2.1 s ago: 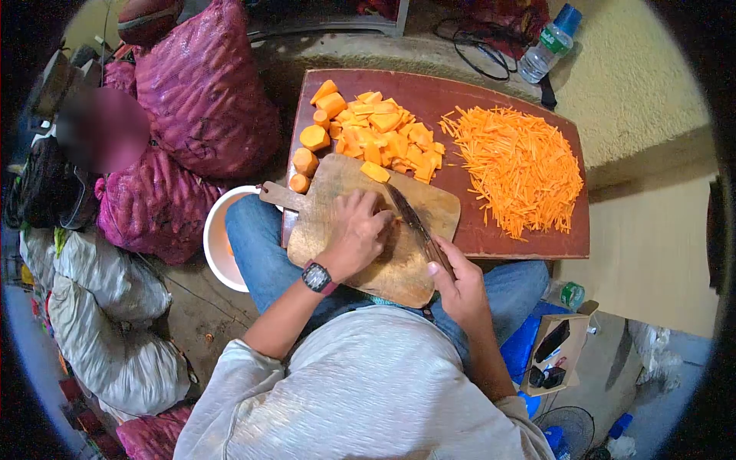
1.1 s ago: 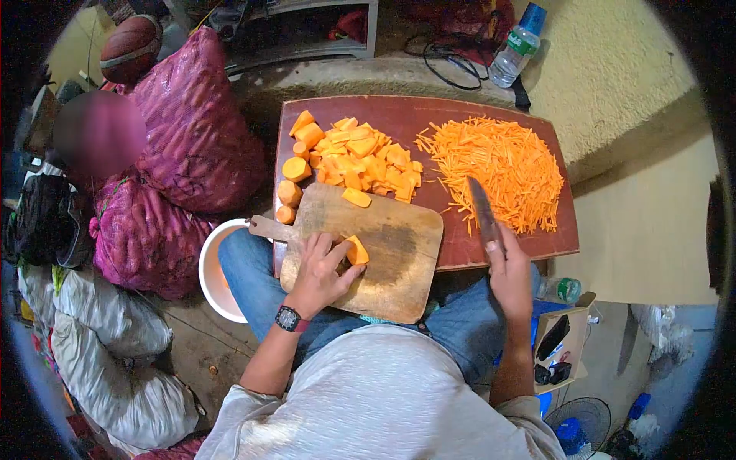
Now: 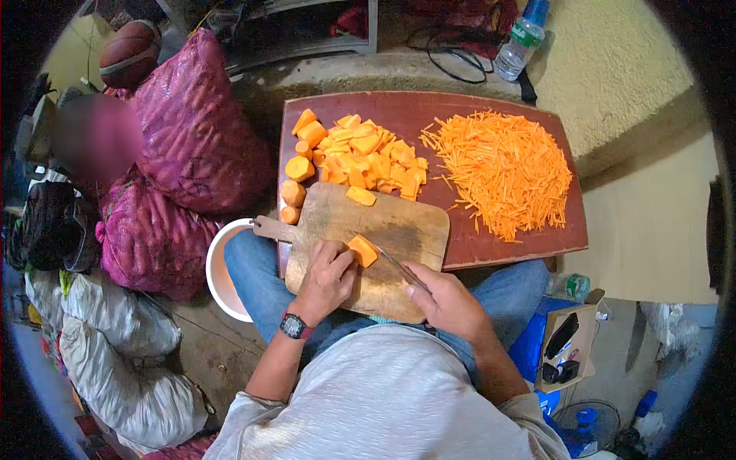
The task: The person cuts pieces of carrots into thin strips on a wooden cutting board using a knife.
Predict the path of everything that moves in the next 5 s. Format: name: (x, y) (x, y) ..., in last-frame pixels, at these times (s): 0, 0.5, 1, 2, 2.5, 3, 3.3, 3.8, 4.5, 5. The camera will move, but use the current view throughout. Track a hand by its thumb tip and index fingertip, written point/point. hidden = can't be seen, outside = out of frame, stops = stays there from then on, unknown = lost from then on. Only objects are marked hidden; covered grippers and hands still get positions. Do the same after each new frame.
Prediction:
knife with patterned blade and wooden handle: (394, 264) (380, 264) (370, 256) (368, 259) (369, 264) (361, 258) (368, 264) (360, 256) stops
right hand: (409, 291)/(405, 265) (397, 302)/(394, 273) (385, 291)/(384, 265) (381, 289)/(381, 265) (385, 295)/(383, 273) (375, 287)/(375, 267) (383, 292)/(383, 272) (373, 285)/(374, 264) (378, 286)/(381, 266) (380, 288)/(381, 267)

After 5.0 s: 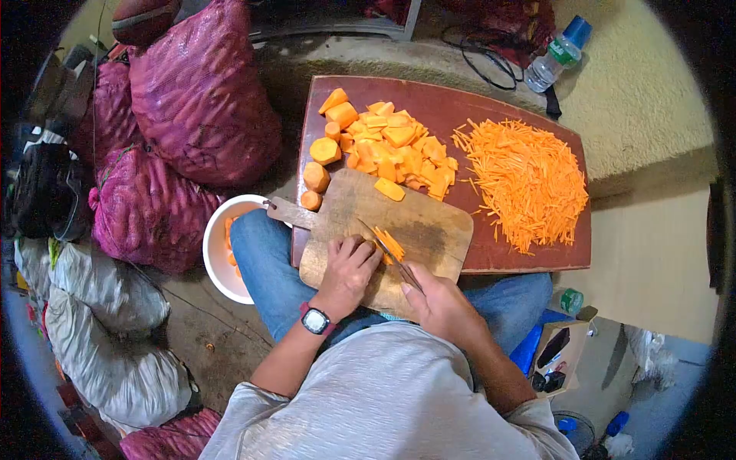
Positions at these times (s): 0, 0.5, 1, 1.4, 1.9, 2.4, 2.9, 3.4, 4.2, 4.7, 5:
knife with patterned blade and wooden handle: (392, 255) (388, 254) (387, 256) (393, 255) (381, 262) (537, 211) (464, 248) (450, 262) (458, 270) (432, 272) (428, 269)
left hand: (373, 270)/(376, 250) (371, 270)/(376, 249) (372, 268)/(376, 249) (368, 256)/(368, 250) (363, 256)/(364, 253) (367, 257)/(369, 254) (377, 249)/(379, 246) (431, 180)/(453, 166) (397, 245)/(394, 236) (388, 262)/(388, 240) (389, 264)/(384, 250)
right hand: (406, 289)/(406, 268) (400, 286)/(401, 268) (397, 285)/(398, 268) (406, 287)/(405, 268) (397, 295)/(396, 275) (537, 231)/(535, 221) (472, 274)/(468, 259) (454, 291)/(459, 275) (464, 302)/(465, 288) (439, 300)/(440, 284) (437, 301)/(435, 281)

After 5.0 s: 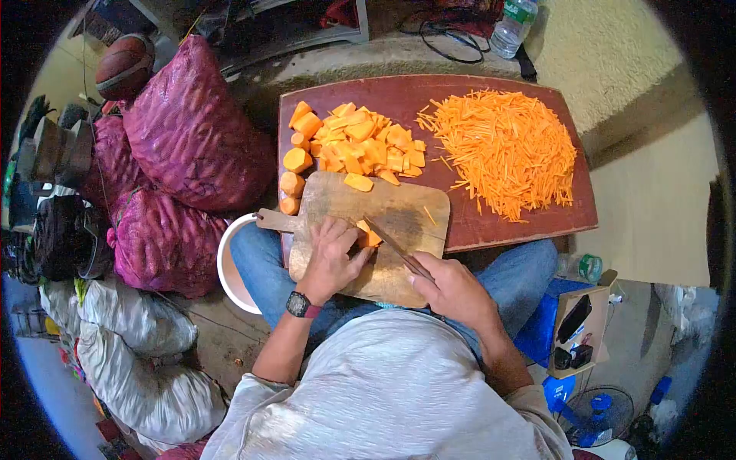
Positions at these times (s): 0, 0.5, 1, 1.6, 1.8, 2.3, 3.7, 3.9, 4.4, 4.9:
knife with patterned blade and wooden handle: (399, 250) (441, 241) (483, 218) (415, 222) (421, 218) (421, 250) (404, 264) (402, 263) (391, 255) (382, 248)
carrot slice: (367, 235) (392, 237) (391, 214) (391, 211) (385, 218) (367, 236) (384, 244) stops
left hand: (367, 252)/(359, 240) (389, 249)/(381, 234) (391, 226)/(383, 213) (388, 229)/(387, 210) (377, 219)/(384, 198) (363, 248)/(357, 223) (381, 275)/(385, 259) (381, 275)/(383, 261) (378, 275)/(383, 257) (377, 272)/(383, 254)
right hand: (411, 280)/(410, 262) (450, 271)/(449, 252) (477, 236)/(478, 227) (425, 247)/(419, 236) (425, 240)/(419, 224) (432, 277)/(429, 259) (420, 303)/(419, 278) (418, 304)/(419, 275) (406, 291)/(406, 266) (399, 281)/(399, 256)

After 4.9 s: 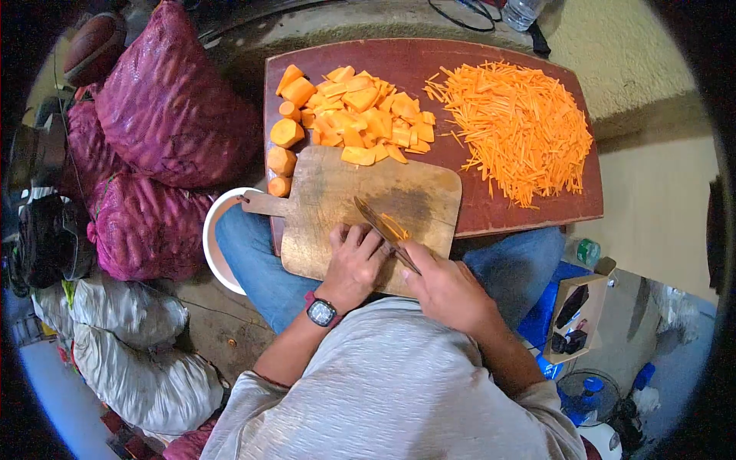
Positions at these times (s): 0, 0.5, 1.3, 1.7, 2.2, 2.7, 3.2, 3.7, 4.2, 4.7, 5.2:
knife with patterned blade and wooden handle: (389, 238) (401, 251) (397, 250) (393, 245) (379, 235) (391, 246) (400, 252) (387, 242) (389, 243) (394, 246) (401, 254)
right hand: (408, 276)/(408, 247) (414, 290)/(414, 258) (411, 288)/(409, 257) (407, 287)/(407, 255) (398, 273)/(399, 244) (411, 283)/(407, 257) (413, 285)/(411, 260) (405, 272)/(401, 247) (407, 277)/(403, 255) (414, 281)/(411, 261) (418, 288)/(414, 265)

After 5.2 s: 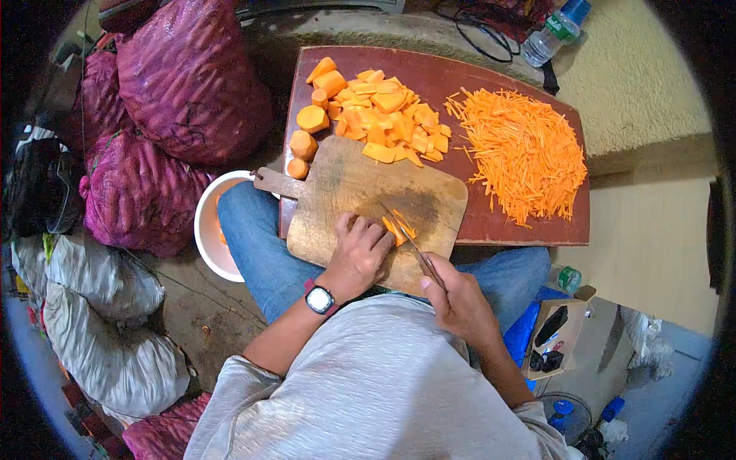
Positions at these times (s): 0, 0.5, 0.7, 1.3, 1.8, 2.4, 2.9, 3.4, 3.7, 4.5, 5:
knife with patterned blade and wooden handle: (414, 246) (412, 247) (406, 242) (406, 246) (415, 247) (432, 248) (500, 208) (415, 223) (427, 239) stops
left hand: (384, 258)/(391, 235) (382, 264)/(394, 234) (380, 264)/(396, 234) (383, 256)/(391, 236) (387, 246)/(391, 233) (387, 227)/(385, 222) (355, 217)/(353, 203) (353, 217)/(349, 201) (355, 218)/(352, 202) (360, 216)/(354, 200) (416, 213)/(415, 195)
right hand: (425, 281)/(422, 260) (423, 282)/(420, 259) (414, 272)/(414, 249) (412, 276)/(414, 252) (423, 279)/(422, 257) (435, 286)/(434, 266) (494, 227)/(494, 213) (425, 259)/(430, 234) (492, 270)/(500, 252) outside outside

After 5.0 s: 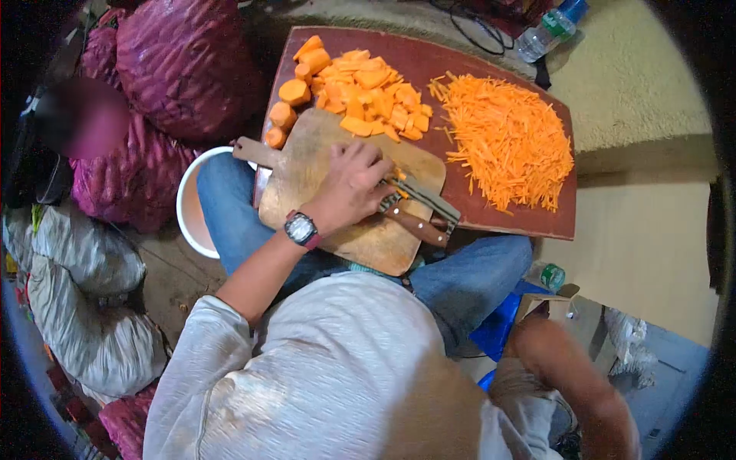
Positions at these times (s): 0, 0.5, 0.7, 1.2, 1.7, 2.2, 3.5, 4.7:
knife with patterned blade and wooden handle: (397, 207) (396, 199) (393, 201) (511, 172) (411, 190) (403, 195) stops
left hand: (390, 186)/(389, 167) (388, 154)/(387, 130) (380, 155)/(377, 133) (365, 140)/(362, 125) stops
right hand: outside (412, 240)/(411, 207) (409, 245)/(407, 212) (506, 195)/(506, 178) (413, 227)/(421, 199) (399, 232)/(413, 205) (400, 209)/(409, 205) (448, 163)/(433, 161)

